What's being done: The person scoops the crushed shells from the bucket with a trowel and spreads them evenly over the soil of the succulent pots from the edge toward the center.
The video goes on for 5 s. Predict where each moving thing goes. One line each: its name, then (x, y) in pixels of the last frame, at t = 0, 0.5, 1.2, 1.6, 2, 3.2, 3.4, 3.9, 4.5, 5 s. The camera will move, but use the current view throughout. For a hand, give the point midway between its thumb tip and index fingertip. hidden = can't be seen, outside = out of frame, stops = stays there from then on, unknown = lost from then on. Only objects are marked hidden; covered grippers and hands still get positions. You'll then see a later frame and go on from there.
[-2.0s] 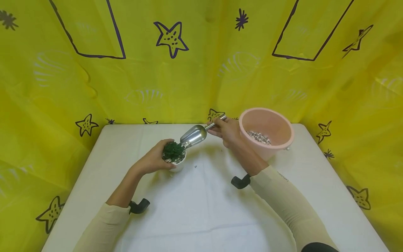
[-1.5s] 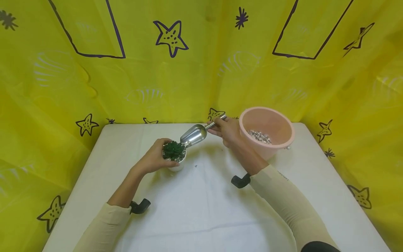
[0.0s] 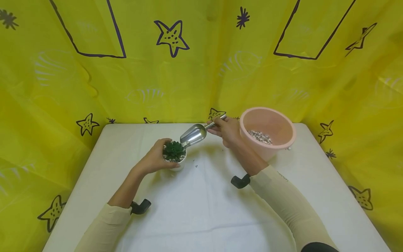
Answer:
metal scoop trowel: (198, 132) (198, 131) (197, 131) (195, 130) (195, 130) (199, 131) (200, 131) (208, 125) (250, 103) (271, 110)
right hand: (217, 120) (217, 118) (214, 117) (213, 116) (213, 116) (217, 116) (218, 117) (230, 112) (278, 93) (297, 102)

